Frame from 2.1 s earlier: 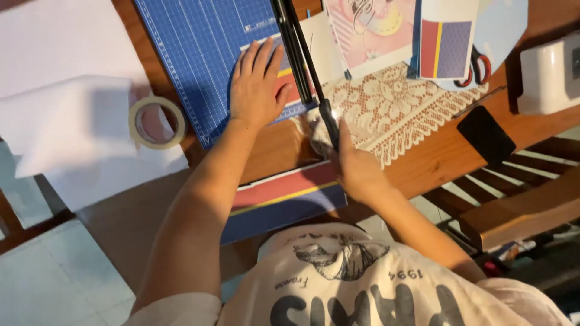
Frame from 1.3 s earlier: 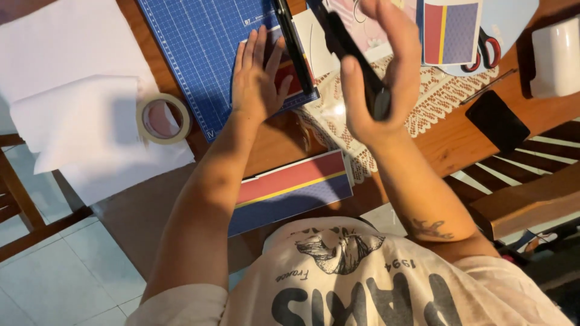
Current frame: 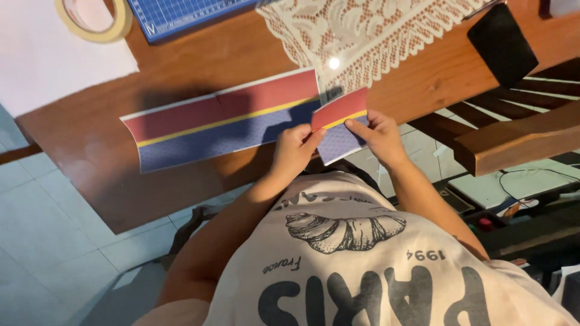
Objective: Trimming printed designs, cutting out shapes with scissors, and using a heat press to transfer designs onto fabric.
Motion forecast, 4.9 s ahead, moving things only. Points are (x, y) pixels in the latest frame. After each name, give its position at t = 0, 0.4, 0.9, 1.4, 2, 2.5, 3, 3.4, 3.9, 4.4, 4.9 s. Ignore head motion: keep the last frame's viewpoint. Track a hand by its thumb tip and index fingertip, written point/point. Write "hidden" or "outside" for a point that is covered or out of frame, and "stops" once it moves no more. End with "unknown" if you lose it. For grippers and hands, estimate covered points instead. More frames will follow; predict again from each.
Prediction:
short red, yellow and blue printed piece: (341, 124) (358, 93) (348, 92) (347, 92) stops
left hand: (325, 131)/(318, 143) (316, 105)/(312, 85) (318, 109)/(315, 85) (323, 114)/(315, 86) (318, 116)/(316, 85) (318, 116)/(316, 85) (321, 114)/(316, 84) (326, 115)/(315, 86) stops
right hand: (341, 122)/(346, 120) (366, 94)/(368, 88) (359, 93)/(361, 88) stops

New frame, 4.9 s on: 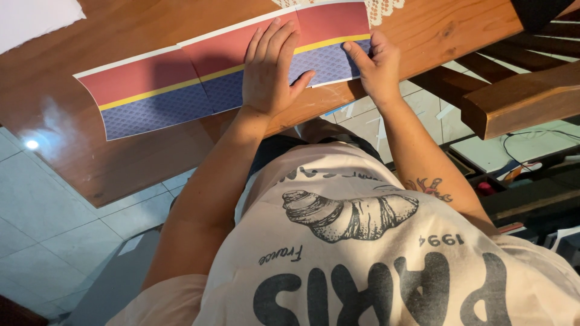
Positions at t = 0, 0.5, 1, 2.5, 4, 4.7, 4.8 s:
left hand: (312, 71)/(297, 32) (312, 71)/(306, 39) (312, 69)/(305, 37) (313, 70)/(306, 35) (314, 74)/(305, 30) (306, 76)/(298, 23) (315, 80)/(291, 19)
right hand: (346, 43)/(350, 38) (347, 43)/(352, 42) (347, 43)/(351, 38) (348, 43)/(352, 39) (348, 42)/(351, 34) (310, 52)/(296, 26) (307, 40)/(293, 11)

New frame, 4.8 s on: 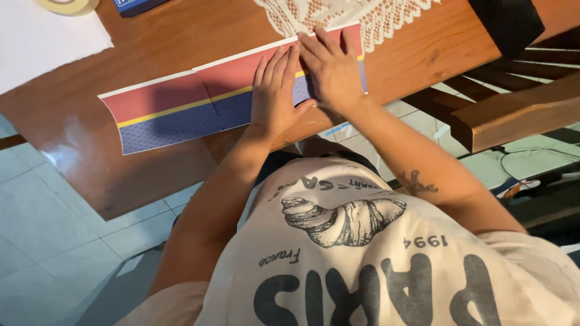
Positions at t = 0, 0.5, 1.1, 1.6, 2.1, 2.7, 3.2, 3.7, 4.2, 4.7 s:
short red, yellow and blue printed piece: (333, 62) (330, 70) (330, 70) (330, 70) (331, 73) outside outside outside stops
long red, yellow and blue printed strip: (210, 100) (211, 106) (211, 106) (211, 106) (209, 95) outside outside outside stops
left hand: (316, 101)/(296, 48) (304, 103)/(299, 76) (211, 98)/(199, 78) (232, 102)/(206, 68) (198, 94)/(186, 74) outside (295, 9)/(294, 0) outside outside outside
right hand: (310, 66)/(297, 42) (310, 99)/(294, 39) (316, 110)/(289, 41) (317, 84)/(317, 27) (295, 72)/(297, 36) unknown

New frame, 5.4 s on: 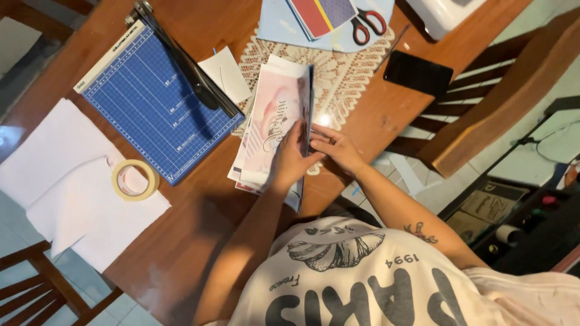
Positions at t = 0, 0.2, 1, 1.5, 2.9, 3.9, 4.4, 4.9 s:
stack of printed sheets with pink Minnie design on top: (276, 127) (277, 128) (273, 130) (280, 135) stops
left hand: (325, 159)/(300, 121) (325, 162)/(301, 121) (311, 157)/(293, 125) (277, 143)/(281, 130) (299, 163)/(291, 134) (301, 155)/(296, 131) (270, 149)/(264, 113) (302, 155)/(293, 136)
right hand: (311, 144)/(312, 124) (306, 145)/(309, 125) (303, 147)/(304, 130) (324, 140)/(318, 139) (295, 153)/(297, 138) (297, 164)/(301, 141) (316, 153)/(314, 156) (297, 166)/(302, 141)

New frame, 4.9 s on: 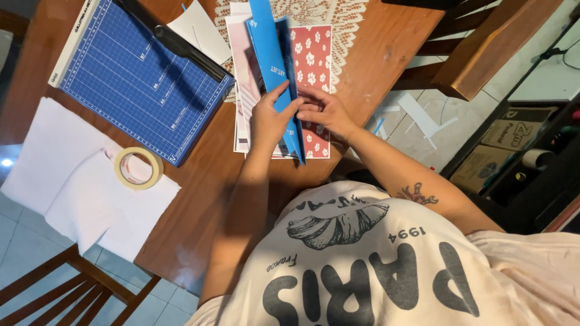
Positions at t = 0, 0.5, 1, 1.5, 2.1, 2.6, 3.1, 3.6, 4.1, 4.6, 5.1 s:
stack of printed sheets with pink Minnie design on top: (276, 83) (276, 83) (276, 87) (275, 86) (269, 84) (276, 83) (269, 83) (250, 73) (281, 81) (278, 78) (280, 85)
printed sheet with dinosaur egg design and name: hidden hidden hidden hidden hidden hidden (297, 80) (288, 76) (438, 43) (448, 30) outside
left hand: (302, 100)/(289, 82) (299, 99)/(284, 81) (269, 96)/(269, 96) (261, 97)/(263, 101) (252, 98)/(254, 103) (279, 94)/(280, 100) (266, 96)/(262, 95) (257, 116)/(235, 60) (304, 100)/(303, 62) (314, 113)/(300, 90) (317, 117)/(302, 95)
right hand: (300, 116)/(300, 87) (300, 111)/(298, 89) (318, 91)/(321, 81) (316, 93)/(313, 77) (303, 97)/(302, 83) (291, 105)/(295, 86) (309, 89)/(309, 93) (308, 88)/(310, 85) (442, 67)/(448, 79) (458, 63)/(475, 77) outside

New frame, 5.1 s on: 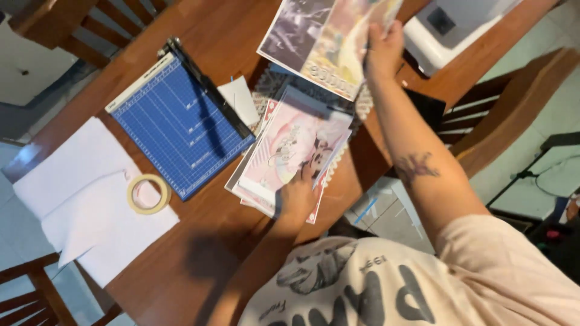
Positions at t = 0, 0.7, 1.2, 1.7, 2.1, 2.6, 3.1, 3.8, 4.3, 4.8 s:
stack of printed sheets with pink Minnie design on top: (292, 152) (291, 144) (293, 148) (290, 147) (288, 147) (287, 146) (290, 146) (294, 149) (320, 155) hidden
printed sheet with dinosaur egg design and name: (326, 34) (294, 71) (294, 71) (294, 71) (294, 71) (294, 71) (294, 71) (294, 71) (294, 71) hidden
left hand: (317, 185)/(308, 164) (291, 162)/(291, 171) (286, 159)/(290, 154) (305, 166)/(296, 149) (279, 163)/(282, 152) (276, 160)/(274, 145) (269, 156)/(266, 138) (319, 163)/(310, 133) (357, 179)/(349, 160) (493, 300)/(489, 288)
right hand: (373, 25)/(377, 21) (322, 149)/(324, 142) (288, 179)/(296, 152) (299, 178)/(302, 150) (319, 157)/(314, 153) (308, 168)/(311, 148) (322, 150)/(337, 129) (346, 191)/(343, 183) outside outside

